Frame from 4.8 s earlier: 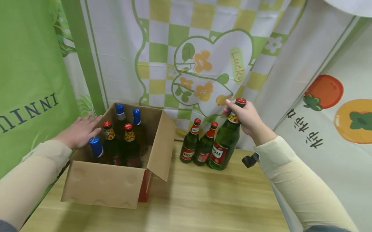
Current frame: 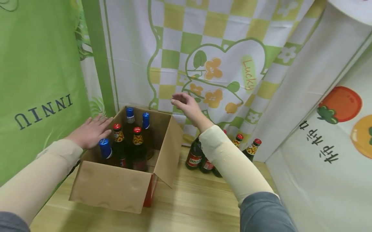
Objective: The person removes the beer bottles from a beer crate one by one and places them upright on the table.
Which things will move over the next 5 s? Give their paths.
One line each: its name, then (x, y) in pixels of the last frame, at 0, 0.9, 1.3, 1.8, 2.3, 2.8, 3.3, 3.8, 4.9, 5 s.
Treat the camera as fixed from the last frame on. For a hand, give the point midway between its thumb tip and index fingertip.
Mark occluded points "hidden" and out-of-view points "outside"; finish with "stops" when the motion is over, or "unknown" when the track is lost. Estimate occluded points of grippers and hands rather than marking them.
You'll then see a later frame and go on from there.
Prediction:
green beer bottle with red cap: (138, 152) (138, 152) (138, 153) (139, 154) (144, 145) (157, 115) (196, 123) (220, 146) (265, 168) (267, 167)
right hand: (175, 99) (135, 131) (135, 140) (133, 138) (137, 120) (160, 76) (197, 81) (222, 111) (275, 135) (279, 136)

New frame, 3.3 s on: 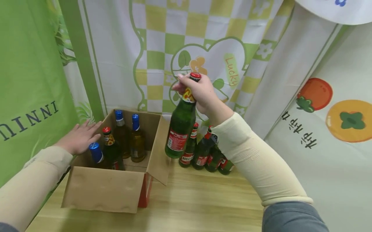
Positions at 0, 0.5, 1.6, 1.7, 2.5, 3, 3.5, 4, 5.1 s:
green beer bottle with red cap: (183, 121) (208, 140) (252, 158) (254, 157) (250, 159) (248, 158) (246, 156) (244, 154) (233, 145)
right hand: (181, 80) (207, 107) (259, 127) (263, 128) (262, 134) (259, 135) (254, 134) (258, 126) (173, 86)

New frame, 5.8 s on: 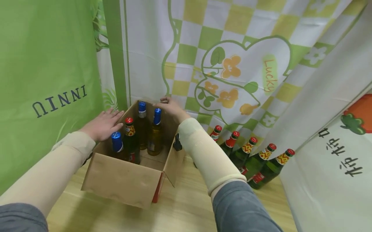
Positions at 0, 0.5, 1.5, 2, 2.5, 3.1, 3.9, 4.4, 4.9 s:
golden beer bottle with blue cap: (155, 134) (155, 134) (159, 136) (168, 116) (185, 103) (218, 128) (214, 152) (212, 158) (209, 161)
right hand: (160, 102) (157, 117) (155, 112) (166, 81) (188, 55) (217, 85) (217, 124) (215, 132) (212, 136)

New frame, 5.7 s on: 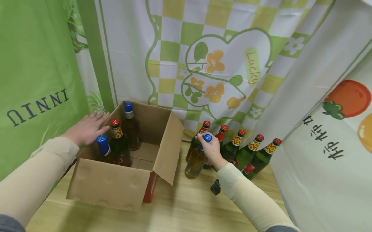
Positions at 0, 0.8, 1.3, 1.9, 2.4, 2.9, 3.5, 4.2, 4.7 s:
golden beer bottle with blue cap: (197, 159) (202, 144) stops
golden beer bottle with blue cap: (107, 154) (107, 154) (107, 154) (107, 154) (107, 154) (107, 157) (104, 160) (110, 147) (123, 131)
right hand: (200, 135) (203, 131) (172, 106) (109, 113) (101, 135) (104, 153) (100, 158) (97, 131) (110, 97)

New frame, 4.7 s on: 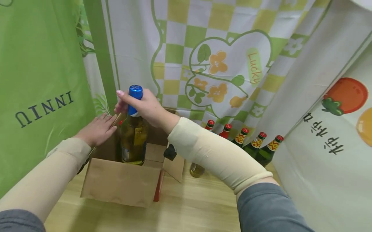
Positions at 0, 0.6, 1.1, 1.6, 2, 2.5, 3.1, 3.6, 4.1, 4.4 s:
golden beer bottle with blue cap: (134, 131) (169, 111) (206, 133) (221, 150) (229, 157) (227, 161) (224, 163) (222, 162) stops
right hand: (122, 99) (167, 64) (205, 94) (223, 118) (229, 129) (229, 135) (227, 139) (225, 139) stops

